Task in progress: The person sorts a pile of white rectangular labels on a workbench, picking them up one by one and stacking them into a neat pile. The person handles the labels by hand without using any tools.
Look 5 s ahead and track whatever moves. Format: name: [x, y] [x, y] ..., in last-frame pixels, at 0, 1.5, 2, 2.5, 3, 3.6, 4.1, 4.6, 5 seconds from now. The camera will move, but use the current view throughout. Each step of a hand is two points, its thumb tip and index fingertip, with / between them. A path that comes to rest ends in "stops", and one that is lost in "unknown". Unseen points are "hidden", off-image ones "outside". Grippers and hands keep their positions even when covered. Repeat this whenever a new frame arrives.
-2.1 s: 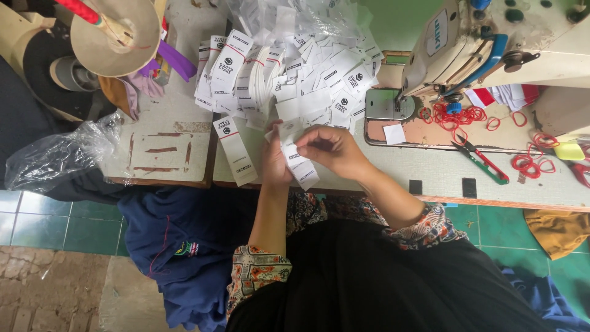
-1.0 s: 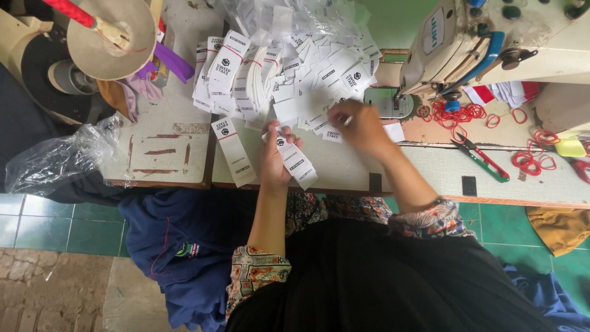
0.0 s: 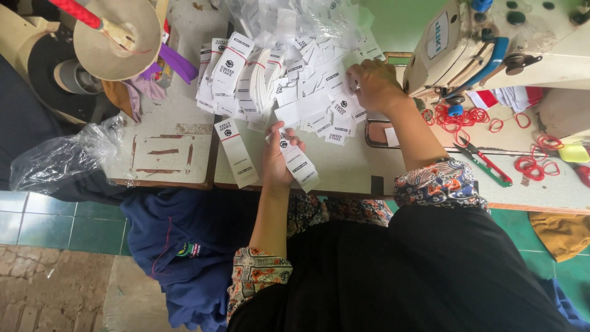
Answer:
white printed label: [352, 85] [281, 140] hidden hidden hidden hidden hidden hidden hidden
white printed label: hidden [311, 113] [311, 113] [311, 113] [306, 111] [291, 150] [297, 143] hidden hidden
white printed label: hidden hidden hidden hidden hidden hidden [315, 101] [312, 111] [288, 150]
left hand: [275, 130]/[280, 127] [263, 126]/[278, 114] [270, 127]/[276, 117] [271, 130]/[275, 118] [276, 129]/[277, 118] [253, 135]/[274, 116] [275, 127]/[277, 116] [267, 128]/[277, 119] [250, 135]/[274, 116]
right hand: [364, 92]/[351, 86] [274, 131]/[276, 109] [288, 147]/[294, 120] [309, 118]/[322, 108] [313, 114]/[314, 110] [289, 137]/[291, 127] [297, 128]/[298, 127] [322, 108]/[320, 104] [286, 140]/[290, 132]

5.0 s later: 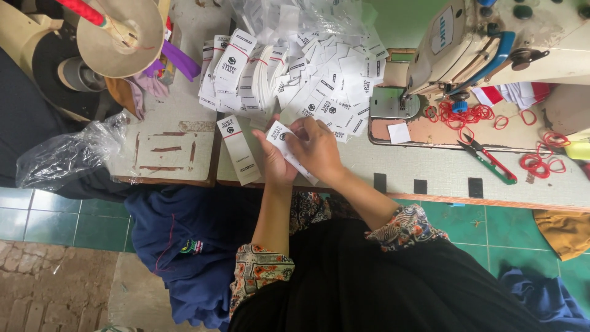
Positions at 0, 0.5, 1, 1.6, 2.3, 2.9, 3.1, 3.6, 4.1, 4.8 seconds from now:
white printed label: [339, 114] [339, 114] [339, 114] [334, 112] [332, 110] [305, 130] [286, 143] hidden hidden hidden
left hand: [253, 132]/[277, 114] [273, 127]/[277, 116] [267, 129]/[277, 125] [278, 128]/[277, 118] [279, 127]/[278, 118] [275, 127]/[276, 118] [269, 129]/[277, 120] [275, 123]/[277, 115] [267, 125]/[271, 116] [266, 126]/[269, 118]
right hand: [289, 138]/[294, 129] [288, 141]/[292, 128] [335, 120]/[345, 106] [331, 123]/[337, 110] [334, 121]/[338, 115] [304, 130]/[302, 133] [286, 144]/[287, 144] [285, 147]/[287, 145] [331, 300]/[317, 311] [310, 271]/[294, 279]

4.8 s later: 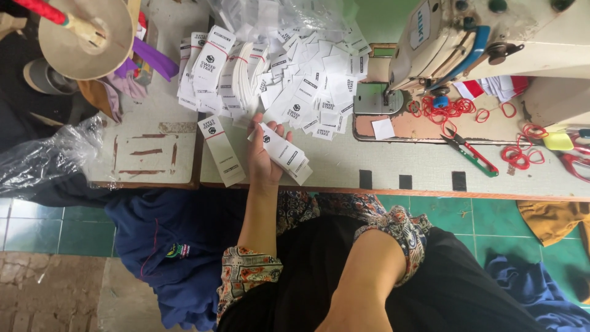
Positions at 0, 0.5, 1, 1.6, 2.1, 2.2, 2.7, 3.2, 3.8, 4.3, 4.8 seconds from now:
white printed label: hidden hidden hidden hidden [319, 108] [318, 107] [279, 156] [280, 153] hidden hidden hidden
left hand: [254, 128]/[258, 119] [257, 128]/[259, 120] [258, 133]/[262, 128] [256, 132]/[261, 124] [257, 132]/[261, 123] [257, 132]/[262, 123] [238, 139]/[261, 123] [264, 130]/[259, 119] [265, 132]/[270, 119] [269, 133]/[277, 127] [271, 133]/[277, 127]
right hand: [303, 281]/[287, 289] [282, 140]/[268, 143] [308, 110]/[292, 106] [292, 96]/[290, 97] [327, 99]/[321, 98] [324, 100]/[321, 98] [278, 143]/[275, 127] [286, 165]/[286, 143] [299, 142]/[294, 138] [314, 105]/[301, 111] [318, 106]/[297, 113]

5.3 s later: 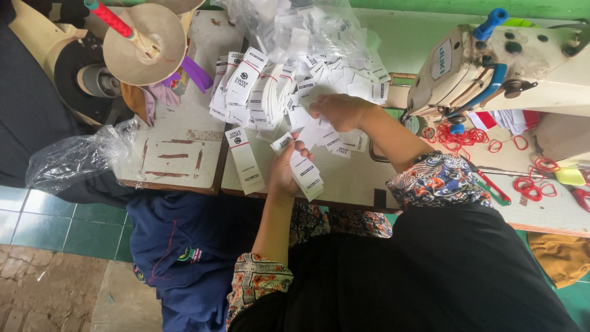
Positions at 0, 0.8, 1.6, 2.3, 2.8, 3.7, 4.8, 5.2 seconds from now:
white printed label: [315, 106] [315, 106] [294, 157] hidden hidden hidden hidden hidden
white printed label: hidden hidden hidden [366, 102] [360, 102] [313, 168] hidden hidden
white printed label: hidden hidden hidden hidden hidden [362, 102] [362, 105] [315, 145]
left hand: [292, 142]/[298, 136] [291, 141]/[299, 135] [272, 139]/[293, 131] [289, 136]/[298, 134] [289, 136]/[297, 135] [303, 137]/[307, 132] [296, 137]/[303, 132] [283, 129]/[314, 124]
right hand: [337, 122]/[319, 123] [338, 119]/[330, 126] [305, 166]/[302, 166] [371, 101]/[378, 90] [366, 93]/[367, 90] [317, 155]/[308, 154] [371, 103]/[368, 98] [316, 146]/[308, 151]

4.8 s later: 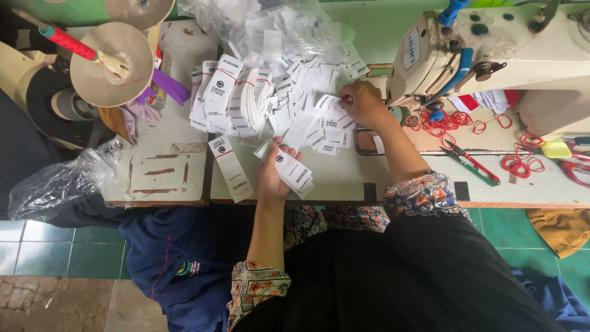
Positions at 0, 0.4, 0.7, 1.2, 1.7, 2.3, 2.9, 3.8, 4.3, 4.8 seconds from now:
stack of white labels: [290, 171] [289, 175] [288, 178] [294, 172] [293, 171] [292, 171] [292, 170] [287, 171] [287, 171] [290, 157]
white printed label: [334, 107] [283, 157] [284, 168] hidden hidden hidden hidden hidden hidden hidden
white printed label: hidden hidden hidden hidden hidden [333, 81] [323, 79] [281, 160] hidden hidden
left hand: [273, 146]/[279, 140] [257, 140]/[287, 132] [258, 146]/[281, 139] [272, 145]/[277, 140] [270, 147]/[276, 142] [271, 147]/[277, 143] [273, 144]/[277, 144] [257, 148]/[283, 139] [262, 138]/[277, 140] [265, 136]/[261, 130]
right hand: [345, 103]/[341, 99] [288, 155]/[281, 161] [277, 166]/[274, 168] [288, 175]/[291, 152] [338, 95]/[352, 99] [338, 87]/[337, 77] [339, 65]/[336, 68] [285, 170]/[283, 172] [297, 175]/[297, 161] [294, 178]/[291, 146]

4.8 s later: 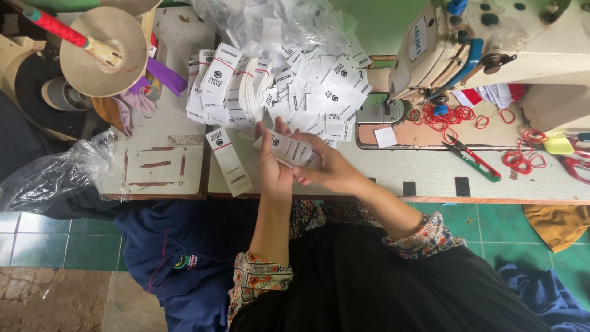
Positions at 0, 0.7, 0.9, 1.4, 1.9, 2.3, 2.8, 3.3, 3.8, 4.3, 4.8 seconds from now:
stack of white labels: [289, 150] [294, 152] [294, 153] [292, 163] [295, 163] [296, 166] [297, 161] [297, 162] [296, 159] [296, 164] [299, 163]
white printed label: hidden hidden hidden [340, 82] [338, 79] [292, 157] hidden hidden hidden hidden hidden
white printed label: hidden hidden hidden hidden hidden [349, 81] [349, 81] [352, 81] [308, 102] [293, 158] hidden
left hand: [263, 129]/[260, 122] [262, 135]/[272, 131] [271, 133]/[276, 130] [272, 132]/[276, 124] [271, 132]/[283, 126] [261, 126]/[290, 117] [271, 127]/[279, 123] [270, 132]/[282, 127] [269, 128]/[281, 125] [275, 129]/[279, 123] [274, 133]/[278, 123]
right hand: [294, 172]/[291, 140] [301, 170]/[300, 143] [296, 178]/[296, 153] [347, 93]/[347, 76] [336, 86]/[337, 78] [300, 142]/[296, 145] [302, 164]/[297, 156] [348, 86]/[357, 62] [315, 108]/[319, 87] [290, 143]/[285, 133] [341, 106]/[350, 96]

